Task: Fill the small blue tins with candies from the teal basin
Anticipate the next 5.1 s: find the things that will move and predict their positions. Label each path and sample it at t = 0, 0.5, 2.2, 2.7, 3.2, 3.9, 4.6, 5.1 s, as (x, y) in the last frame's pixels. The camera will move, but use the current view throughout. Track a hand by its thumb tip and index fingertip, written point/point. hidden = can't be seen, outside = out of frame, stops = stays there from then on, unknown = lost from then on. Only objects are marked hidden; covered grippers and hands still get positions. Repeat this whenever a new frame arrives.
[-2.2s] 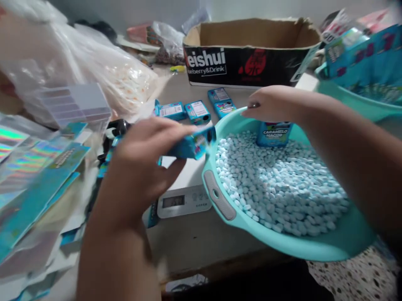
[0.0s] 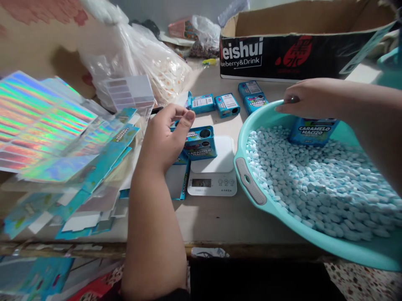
small blue candy tin: (200, 143) (199, 143) hidden hidden (161, 160) stops
small blue candy tin: (313, 129) (313, 129) (244, 117) (207, 144) stops
small blue candy tin: (256, 102) (256, 102) (256, 102) (256, 102) (263, 102) (284, 102) (288, 108) (293, 110)
left hand: (195, 114)/(194, 119) (206, 126)/(200, 121) (253, 138)/(218, 69) (215, 130)/(194, 116) (202, 144)/(195, 131) (300, 101)/(283, 87) (301, 113)/(292, 89) (309, 118)/(298, 92)
right hand: (277, 110)/(289, 110) (277, 111)/(288, 110) (278, 109)/(266, 48) unknown

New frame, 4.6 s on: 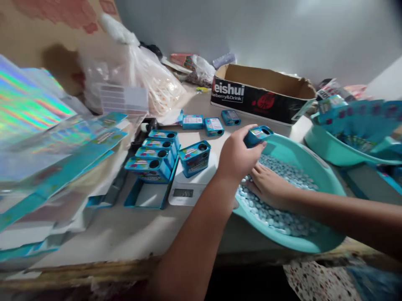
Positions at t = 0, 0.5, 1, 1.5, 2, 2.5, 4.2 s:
small blue candy tin: (258, 137) (260, 139) (262, 143) (263, 143) (261, 142) (269, 155) (258, 142)
handful of pale blue candies: hidden hidden hidden hidden (278, 159) (300, 141) (264, 170)
left hand: (265, 142)/(260, 125) (269, 146)/(263, 128) (271, 151)/(267, 133) (269, 151)/(268, 134) (265, 147)/(263, 134) (274, 163)/(278, 150) (261, 148)/(257, 134)
right hand: (243, 180)/(239, 165) (255, 161)/(255, 152) (258, 165)/(253, 172) (248, 161)/(237, 172) (278, 148)/(274, 148) (311, 124)/(307, 125) (265, 153)/(249, 159)

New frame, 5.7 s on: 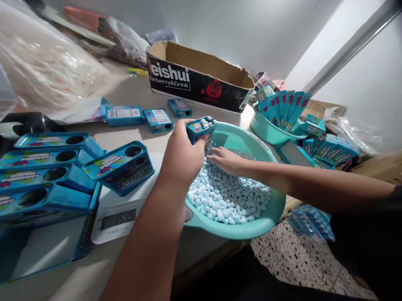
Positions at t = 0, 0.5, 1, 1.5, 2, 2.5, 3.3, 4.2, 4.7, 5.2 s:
small blue candy tin: (200, 130) (205, 133) (202, 128) (217, 142) (222, 149) (219, 150) stops
handful of pale blue candies: (227, 144) (219, 155) (211, 166) (247, 129) (244, 131) (236, 141) stops
left hand: (206, 136)/(199, 122) (208, 139)/(201, 126) (208, 135)/(201, 120) (217, 148)/(217, 135) (223, 156)/(228, 145) (222, 156)/(226, 141) (220, 156)/(229, 140) stops
right hand: (208, 156)/(205, 157) (202, 166)/(199, 178) (208, 149)/(199, 157) (251, 115)/(246, 115) (255, 111)/(248, 114) (256, 111)/(248, 118) (254, 113)/(249, 118) stops

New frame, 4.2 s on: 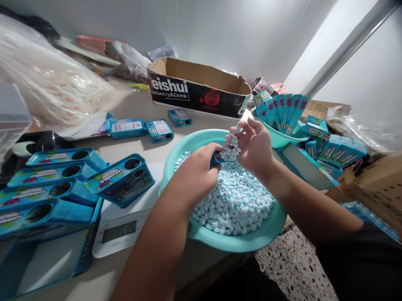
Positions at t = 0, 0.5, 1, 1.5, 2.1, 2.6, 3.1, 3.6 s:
small blue candy tin: (217, 159) (216, 159) (216, 159) (216, 158) (213, 156) (207, 150) (203, 154) (203, 153)
handful of pale blue candies: (231, 146) (231, 146) (231, 146) (231, 146) (232, 144) (226, 107) hidden hidden
left hand: (218, 166)/(227, 150) (218, 165)/(227, 149) (218, 166)/(227, 150) (218, 166)/(227, 149) (213, 162)/(221, 150) (207, 153)/(207, 141) (205, 151)/(202, 139) (205, 153)/(200, 136)
right hand: (247, 118)/(242, 125) (247, 117)/(242, 126) (247, 118)/(242, 126) (246, 117)/(241, 126) (249, 111)/(240, 123) (219, 82)/(217, 96) (201, 123)/(200, 134) (195, 126)/(200, 139)

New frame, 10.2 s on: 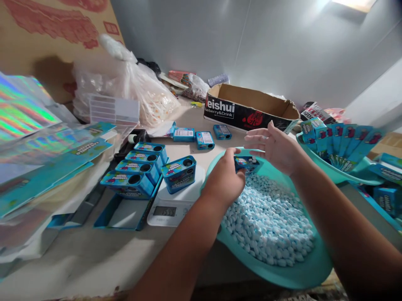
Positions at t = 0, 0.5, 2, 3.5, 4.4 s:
right hand: (267, 118)/(249, 135) (270, 116)/(252, 132) (253, 162)/(243, 155) (250, 157)/(252, 160) (249, 158)/(250, 164)

